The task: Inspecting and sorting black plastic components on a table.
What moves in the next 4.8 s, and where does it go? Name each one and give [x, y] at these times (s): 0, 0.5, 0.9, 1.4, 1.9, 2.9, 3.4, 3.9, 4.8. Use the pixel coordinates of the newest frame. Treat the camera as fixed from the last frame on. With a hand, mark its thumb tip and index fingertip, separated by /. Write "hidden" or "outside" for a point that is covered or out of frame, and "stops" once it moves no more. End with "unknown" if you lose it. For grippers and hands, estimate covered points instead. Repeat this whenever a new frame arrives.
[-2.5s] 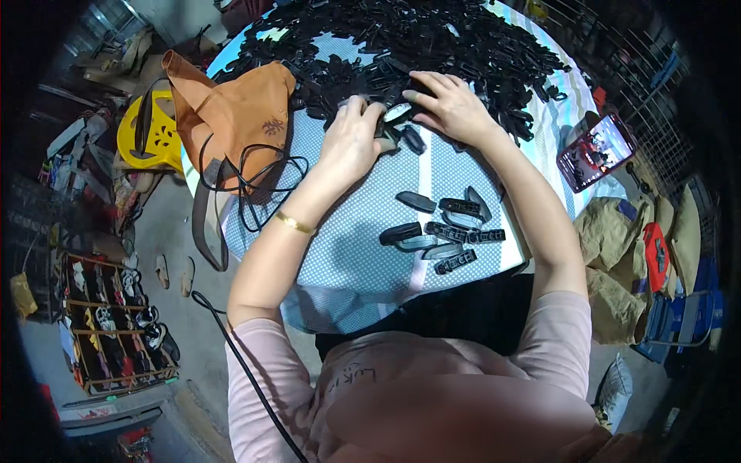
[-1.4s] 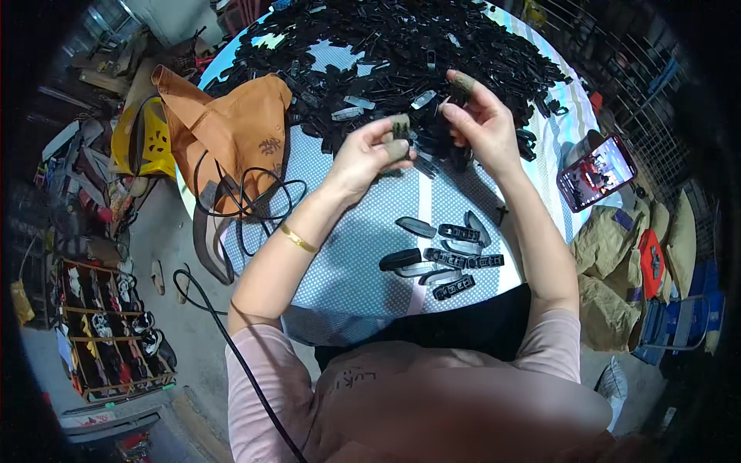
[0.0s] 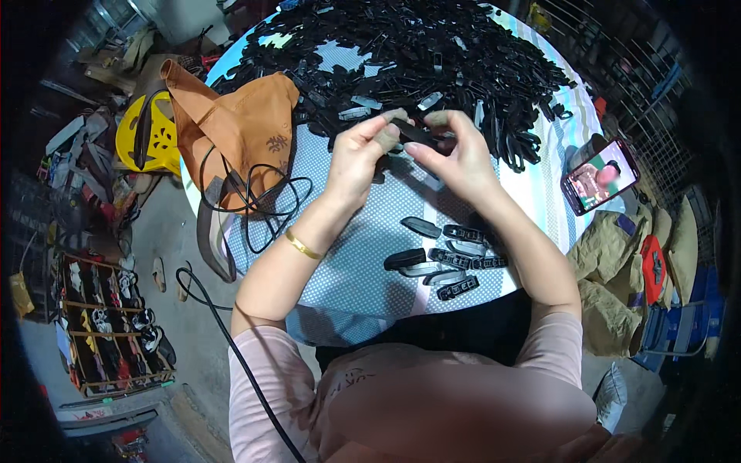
black plastic clip: [417, 134] [424, 191] [446, 222] stops
black plastic clip: hidden hidden hidden [419, 132] [414, 137] [435, 200] [440, 210] stops
left hand: [396, 130]/[404, 112] [425, 179]/[437, 158] [425, 170]/[431, 154] [416, 151]/[411, 127] [413, 150]/[411, 122] [439, 222]/[451, 183] [378, 165]/[390, 150] [388, 155]/[395, 144] [401, 131]/[407, 123]
right hand: [415, 144]/[427, 119] [449, 124]/[457, 122] [473, 110]/[483, 109] [433, 131]/[420, 121] [424, 136]/[414, 138] [487, 164]/[499, 152] [482, 137]/[489, 126] [452, 173]/[463, 164] [426, 138]/[417, 135]

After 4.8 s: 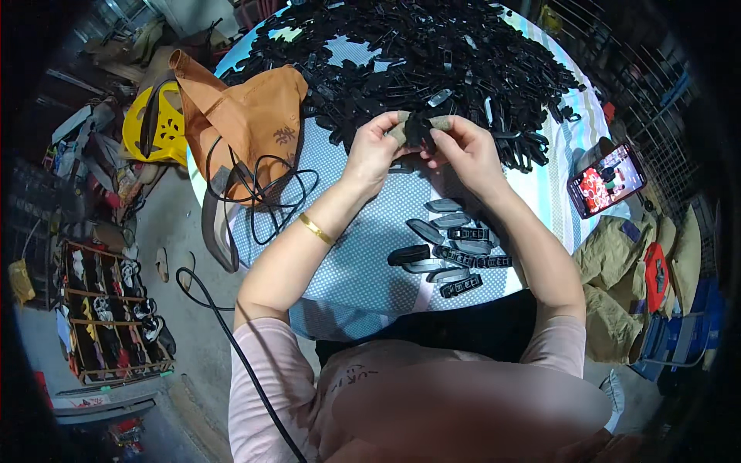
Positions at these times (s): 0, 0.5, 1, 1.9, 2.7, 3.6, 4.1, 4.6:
black plastic clip: [417, 130] [419, 130] [422, 130] [403, 213] stops
black plastic clip: hidden hidden hidden hidden [410, 127] [419, 132] [433, 147] [419, 224]
left hand: [408, 126]/[414, 118] [419, 139]/[427, 118] [410, 129]/[418, 113] [402, 143]/[412, 137] [408, 143]/[410, 118] [408, 126]/[412, 110] [424, 160]/[432, 146] [414, 152]/[420, 142]
right hand: [432, 134]/[423, 131] [436, 140]/[434, 128] [424, 148]/[427, 126] [420, 170]/[418, 161] [444, 159]/[444, 147] [420, 146]/[429, 131] [443, 157]/[446, 142] [509, 135]/[506, 122]

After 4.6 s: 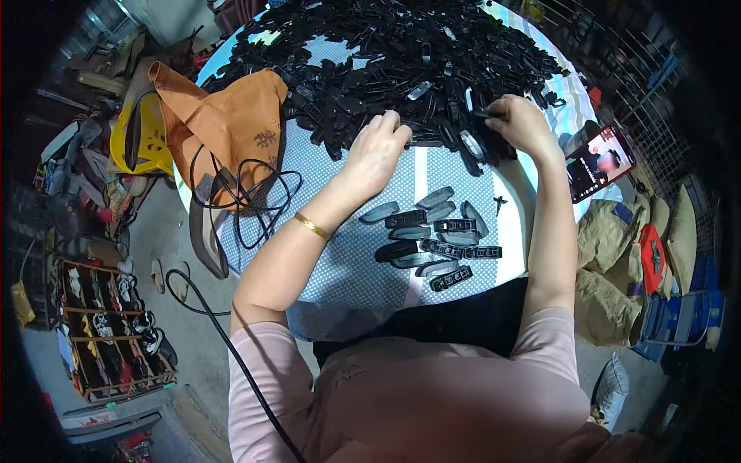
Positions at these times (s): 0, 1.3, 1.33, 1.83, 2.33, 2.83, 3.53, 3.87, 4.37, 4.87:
black plastic clip: hidden [405, 122] [408, 124] [413, 143] [411, 191] stops
left hand: [397, 148]/[403, 137] [394, 124]/[396, 105] [394, 125]/[397, 107] [408, 145]/[416, 128] [413, 136]/[420, 121] [405, 132]/[409, 114] [396, 112]/[405, 105] [384, 105]/[397, 98] [404, 128]/[406, 108] [399, 122]/[408, 110]
right hand: [493, 125]/[490, 112] [402, 138]/[407, 123] [400, 142]/[404, 127] [417, 158]/[419, 137] [488, 136]/[496, 123] [477, 118]/[483, 109] [422, 121]/[420, 112] [415, 126]/[412, 118] [418, 118]/[412, 119] [403, 140]/[410, 134]

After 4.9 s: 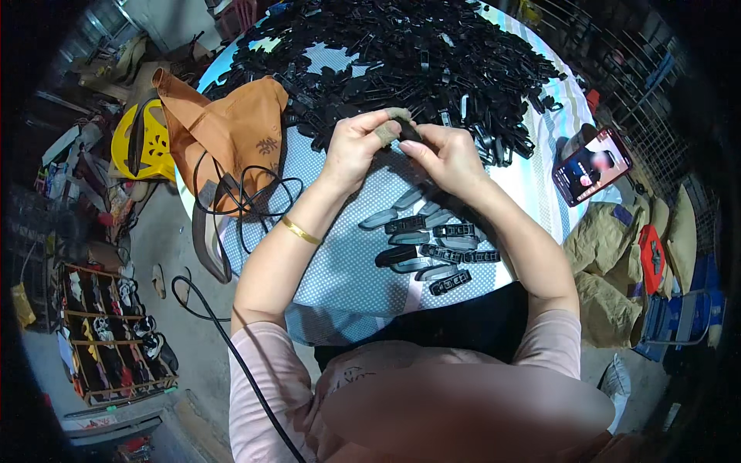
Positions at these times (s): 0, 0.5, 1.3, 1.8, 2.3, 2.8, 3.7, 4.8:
black plastic clip: [408, 131] [414, 206] stops
black plastic clip: hidden hidden [420, 121] [414, 125] [413, 125] [410, 125] [408, 195] [408, 195]
left hand: [397, 128]/[405, 116] [424, 166]/[429, 150] [400, 123]/[407, 110] [395, 119]/[403, 107] [400, 127]/[406, 112] [402, 126]/[406, 110] [383, 147]/[389, 134] [394, 129]/[399, 110]
right hand: [401, 146]/[408, 140] [462, 108]/[470, 94] [444, 122]/[441, 107] [438, 125]/[429, 106] [427, 120]/[425, 108] [411, 135]/[417, 123] [408, 142]/[410, 126] [415, 134]/[411, 107]

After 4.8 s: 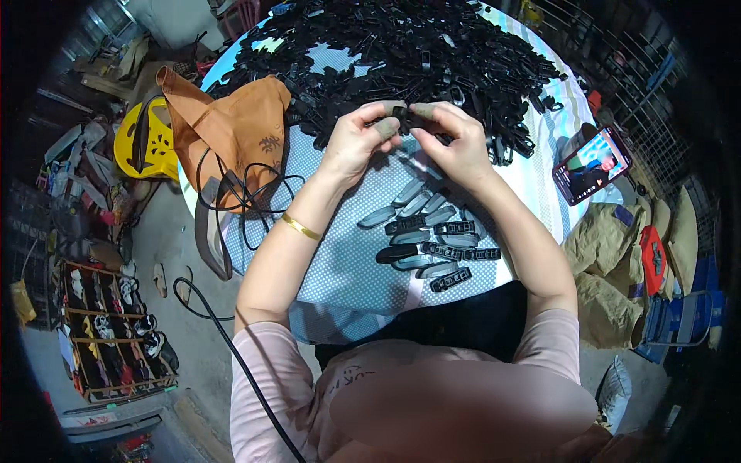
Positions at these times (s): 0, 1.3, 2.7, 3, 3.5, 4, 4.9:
black plastic clip: [404, 118] [408, 206] [408, 206] [408, 206] hidden hidden hidden
black plastic clip: hidden [443, 170] [410, 124] [412, 128] [423, 195] hidden hidden
black plastic clip: hidden hidden hidden hidden hidden [433, 141] [420, 124]
left hand: [395, 128]/[401, 110] [435, 176]/[445, 165] [394, 117]/[402, 104] [402, 124]/[413, 113] [435, 169]/[447, 156] [426, 154]/[434, 139] [409, 133]/[408, 111]
right hand: [416, 133]/[412, 107] [468, 171]/[481, 154] [414, 133]/[419, 112] [405, 146]/[414, 141] [462, 139]/[471, 127] [477, 162]/[483, 145] [424, 113]/[425, 127]

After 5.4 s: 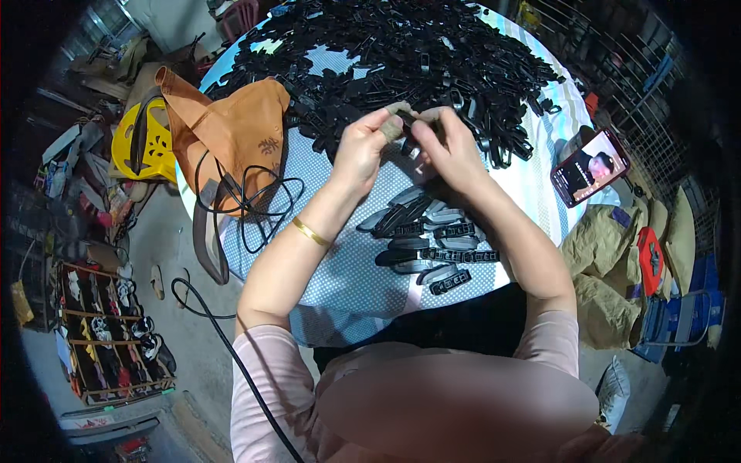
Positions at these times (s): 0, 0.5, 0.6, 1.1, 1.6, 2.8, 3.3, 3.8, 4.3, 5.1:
black plastic clip: [409, 125] [420, 161] [411, 211] [411, 211] [411, 211] [411, 211] hidden hidden hidden hidden
black plastic clip: hidden hidden hidden [408, 138] [420, 125] [414, 176] [410, 185] stops
left hand: [397, 122]/[406, 107] [415, 153]/[425, 136] [429, 184]/[440, 176] [404, 150]/[408, 125] [412, 141]/[411, 123] [424, 165]/[431, 151] [451, 147]/[457, 144] [435, 129]/[436, 105] [427, 122]/[427, 103] [428, 116]/[429, 100]
right hand: [414, 128]/[423, 119] [439, 127]/[432, 129] [479, 101]/[475, 103] [470, 127]/[473, 113] [439, 106]/[432, 99] [460, 129]/[471, 135] [496, 149]/[497, 145] [452, 101]/[448, 88] [442, 110]/[435, 111] [441, 112]/[442, 107]

